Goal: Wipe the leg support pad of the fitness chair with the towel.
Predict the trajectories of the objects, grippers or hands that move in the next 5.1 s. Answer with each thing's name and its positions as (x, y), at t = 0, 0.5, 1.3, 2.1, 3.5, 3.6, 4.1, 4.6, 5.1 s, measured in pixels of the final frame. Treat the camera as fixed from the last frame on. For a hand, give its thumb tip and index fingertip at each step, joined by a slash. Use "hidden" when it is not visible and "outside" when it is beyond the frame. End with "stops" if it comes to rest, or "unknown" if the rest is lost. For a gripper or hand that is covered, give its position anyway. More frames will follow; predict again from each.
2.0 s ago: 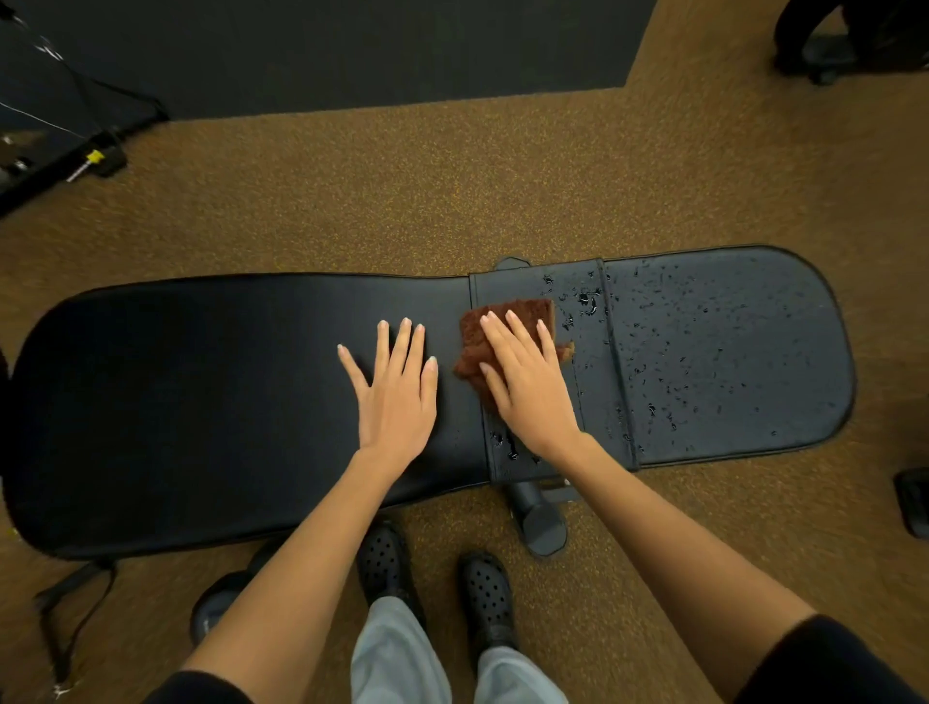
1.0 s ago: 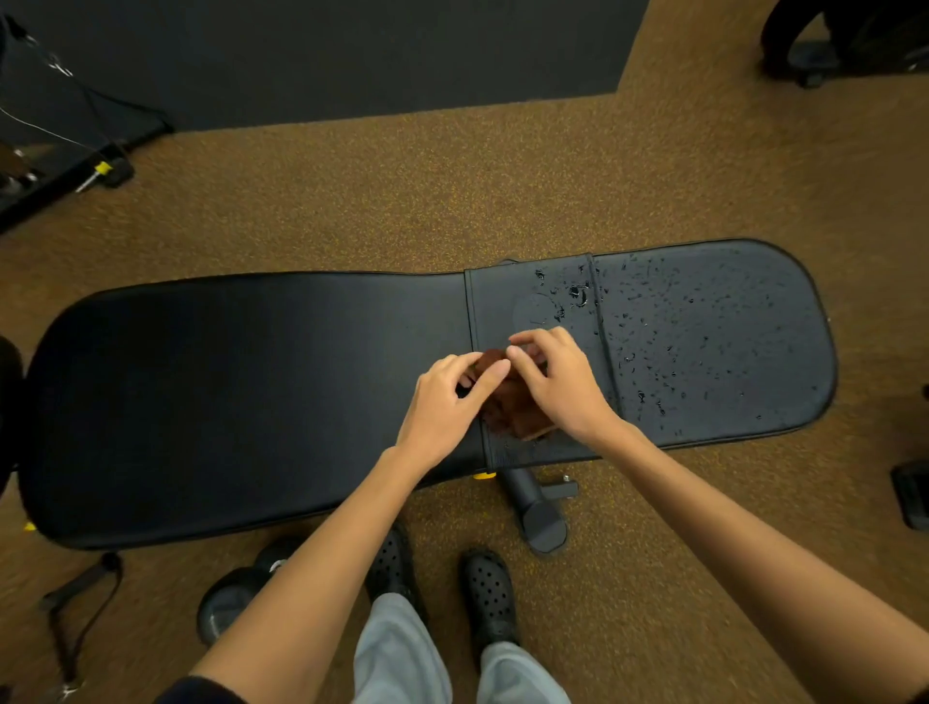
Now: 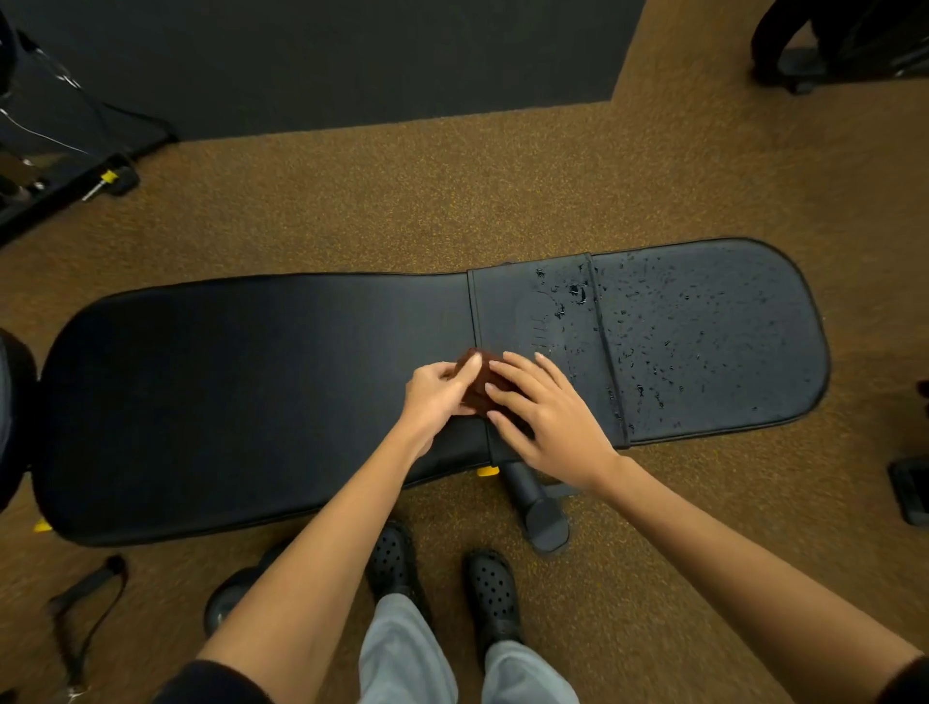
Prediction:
brown towel: (491, 383) (487, 378) (537, 366) (543, 375) (567, 347) (594, 320) (570, 277) (556, 269) (525, 264)
left hand: (478, 354)/(480, 373) (435, 372)/(434, 329) (481, 371)/(487, 326) (502, 359)/(490, 314) stops
right hand: (495, 412)/(488, 390) (493, 405)/(472, 361) (540, 401)/(536, 355) (553, 413)/(536, 369) (591, 376)/(568, 341) (615, 351)/(598, 312) (586, 312)/(563, 277) (554, 302)/(537, 269) (530, 287)/(512, 267)

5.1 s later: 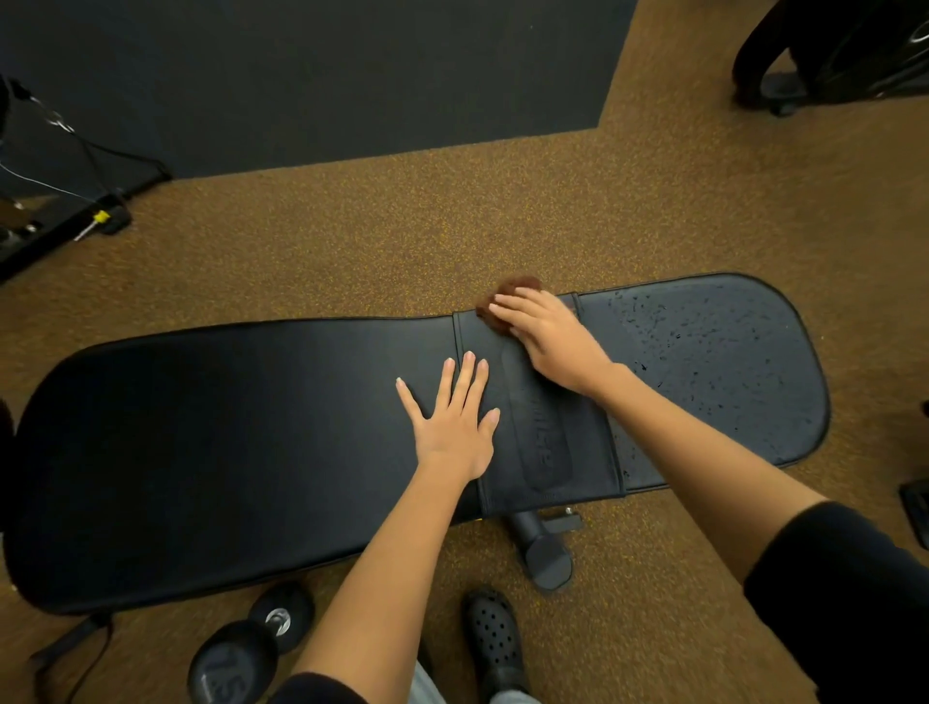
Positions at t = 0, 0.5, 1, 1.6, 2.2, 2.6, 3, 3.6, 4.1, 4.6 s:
brown towel: (511, 305) (473, 306) (393, 329) (446, 344) (456, 399) (407, 354) (450, 493) (447, 473) (480, 398) (532, 431)
left hand: (494, 402)/(479, 355) (495, 403)/(480, 356) (372, 392)/(357, 357) (374, 389)/(367, 355) (376, 415)/(379, 361) (367, 399)/(356, 352) (419, 451)/(419, 411) (445, 448)/(426, 420) (507, 392)/(486, 346) (565, 451)/(562, 399)
right hand: (517, 329)/(498, 308) (475, 325)/(462, 309) (391, 372)/(369, 343) (472, 382)/(434, 349) (468, 434)/(442, 419) (411, 395)/(388, 370) (439, 529)/(415, 535) (573, 377)/(571, 340) (625, 376)/(621, 339) (635, 392)/(642, 352)

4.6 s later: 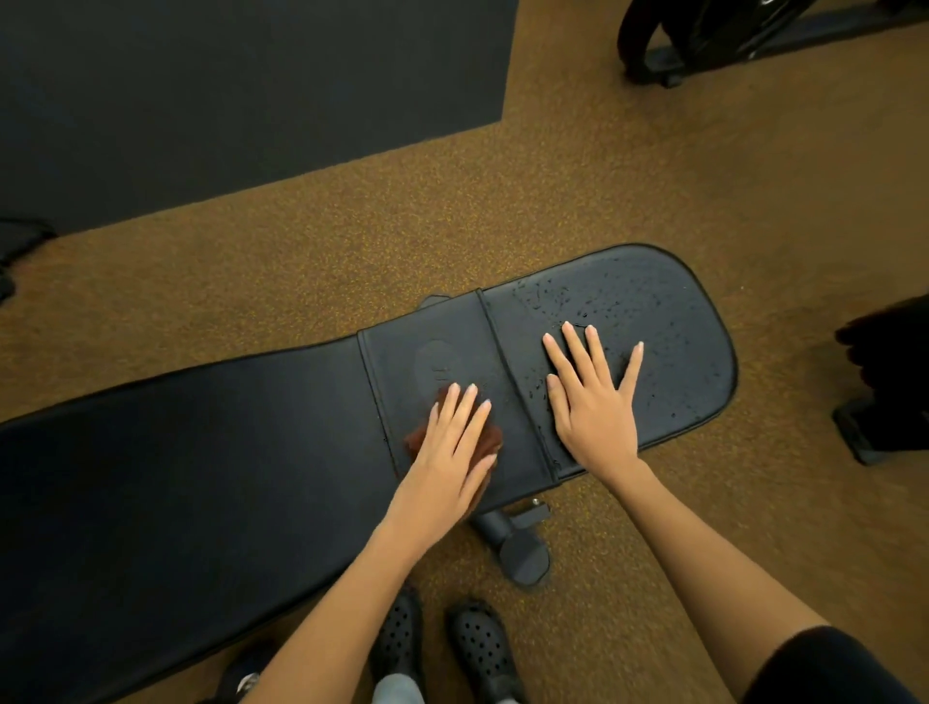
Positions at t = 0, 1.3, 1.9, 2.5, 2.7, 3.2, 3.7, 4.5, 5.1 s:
brown towel: (456, 440) (572, 427) (580, 408) (544, 359) (587, 418) (563, 433) (568, 399) (525, 391) (560, 412)
left hand: (492, 454)/(482, 401) (571, 461)/(585, 417) (591, 437)/(585, 392) (550, 381)/(546, 342) (590, 460)/(595, 412) (516, 418)/(511, 380) (480, 409)/(465, 362) (499, 412)/(476, 366) (498, 391)/(481, 346)
right hand: (553, 380)/(554, 338) (619, 367)/(614, 333) (624, 362)/(616, 329) (623, 362)/(614, 333) (624, 359)/(611, 334) (553, 412)/(586, 377) (546, 437)/(541, 410) (503, 377)/(504, 336) (562, 427)/(550, 381)

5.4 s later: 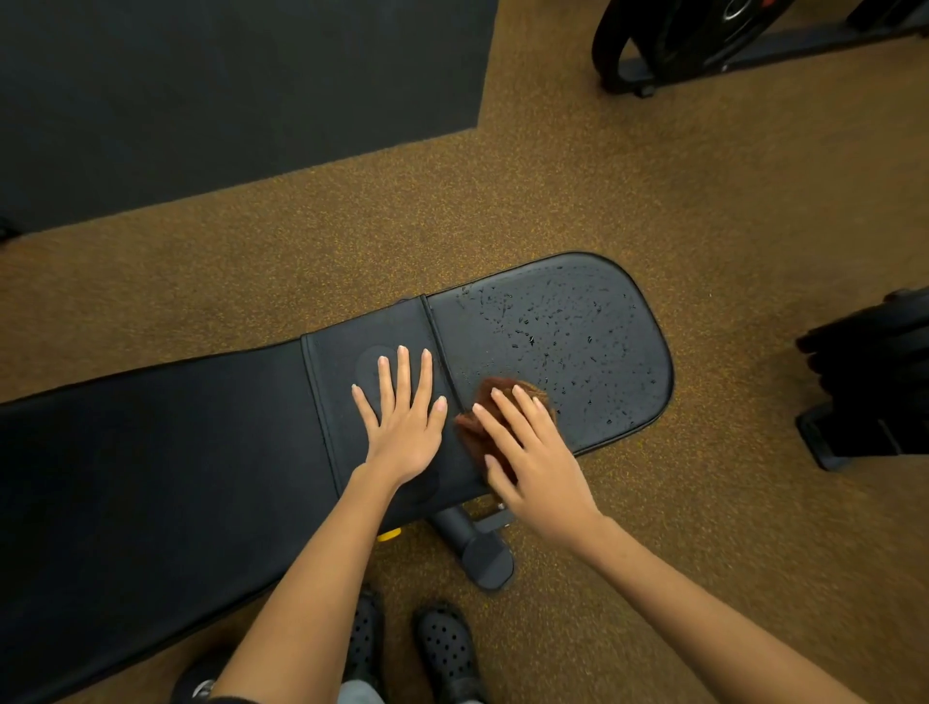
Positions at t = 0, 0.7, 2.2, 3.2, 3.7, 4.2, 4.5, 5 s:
brown towel: (502, 421) (502, 300) (507, 392) (589, 403) (595, 389) (554, 360) (539, 353) (564, 362)
left hand: (439, 395)/(424, 349) (440, 394)/(424, 346) (467, 362)/(444, 318) (486, 408)/(471, 353) (497, 389)/(483, 345) (556, 376)/(535, 329) (568, 383)/(561, 331) (591, 402)/(593, 355)
right hand: (489, 455)/(481, 403) (469, 317)/(484, 277) (480, 430)/(469, 377) (574, 431)/(571, 384) (577, 405)/(572, 365) (589, 335)/(579, 306) (631, 324)/(642, 295) (660, 318)/(657, 295)

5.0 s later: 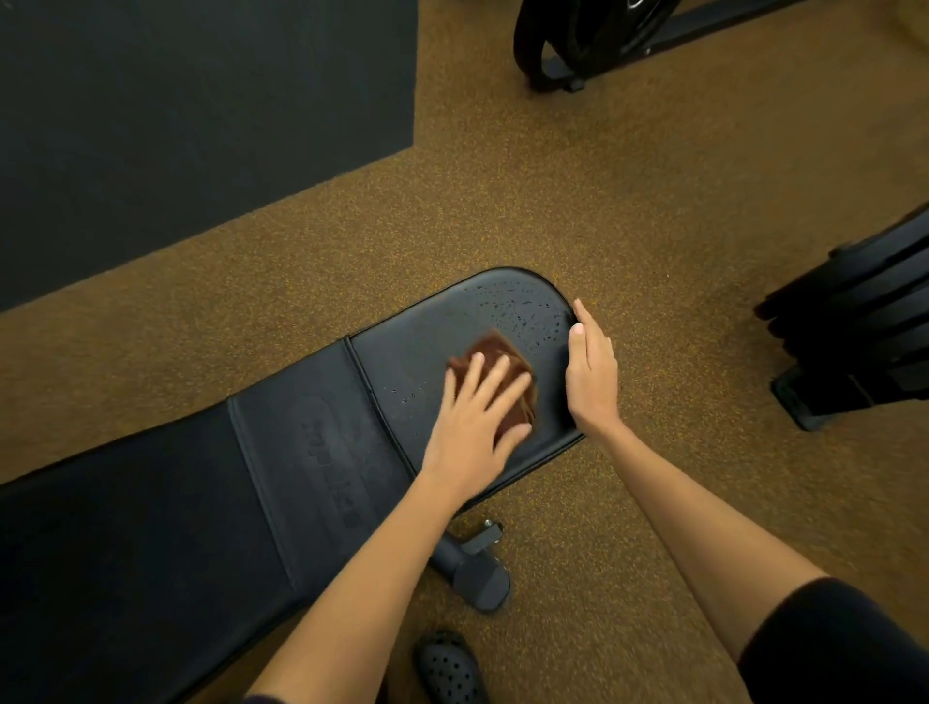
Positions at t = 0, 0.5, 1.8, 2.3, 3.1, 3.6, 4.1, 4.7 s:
brown towel: (493, 383) (481, 309) (503, 305) (511, 312) (521, 352) (518, 329) (518, 324) (527, 370)
left hand: (525, 421)/(523, 372) (514, 323)/(490, 279) (528, 326)/(525, 281) (525, 335)/(539, 295) (534, 378)/(551, 334) (484, 345)/(483, 307) (433, 346)/(433, 316) (437, 363)/(432, 334)
right hand: (581, 325)/(578, 301) (571, 335)/(574, 301) (572, 375)/(589, 325) (587, 374)/(585, 326) (600, 365)/(587, 326) (501, 367)/(507, 321) (482, 350)/(496, 308) (519, 406)/(504, 364)

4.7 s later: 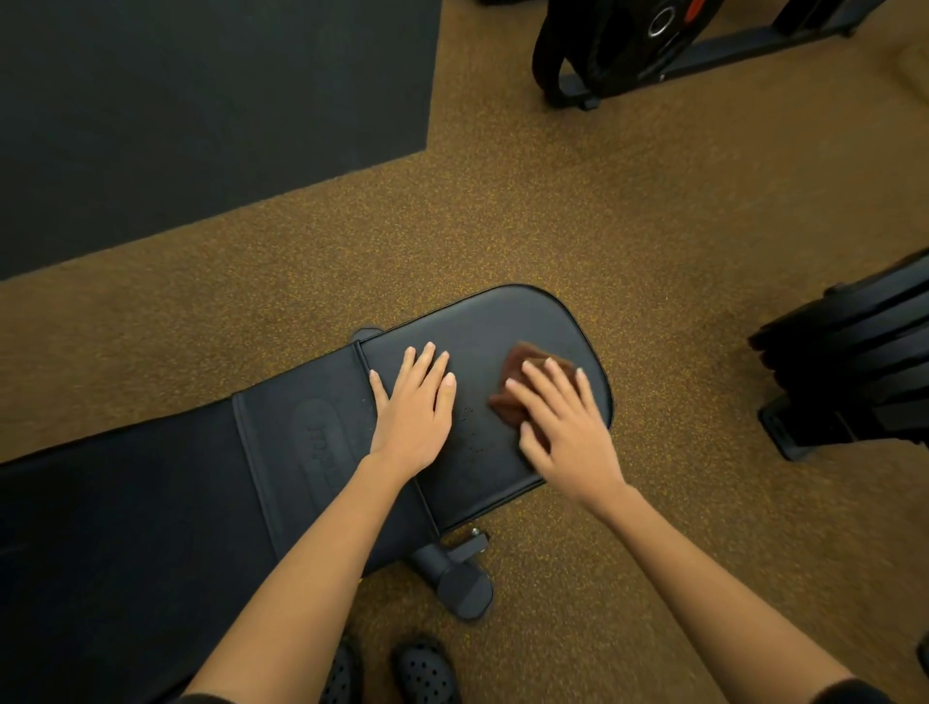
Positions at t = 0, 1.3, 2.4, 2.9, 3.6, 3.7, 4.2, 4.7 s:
brown towel: (534, 389) (506, 403) (541, 437) (571, 367) (459, 416) (461, 417) (429, 405) (417, 362)
left hand: (447, 376)/(442, 346) (399, 410)/(384, 372) (436, 424)/(397, 380) (403, 422)/(378, 376) (397, 429)/(375, 385) (391, 435)/(370, 390) (381, 449)/(368, 402) (380, 451)/(365, 404)
right hand: (524, 424)/(512, 381) (487, 432)/(476, 391) (534, 478)/(518, 435) (556, 390)/(559, 355) (441, 455)/(425, 414) (449, 452)/(433, 414) (406, 444)/(396, 403) (391, 388)/(387, 349)

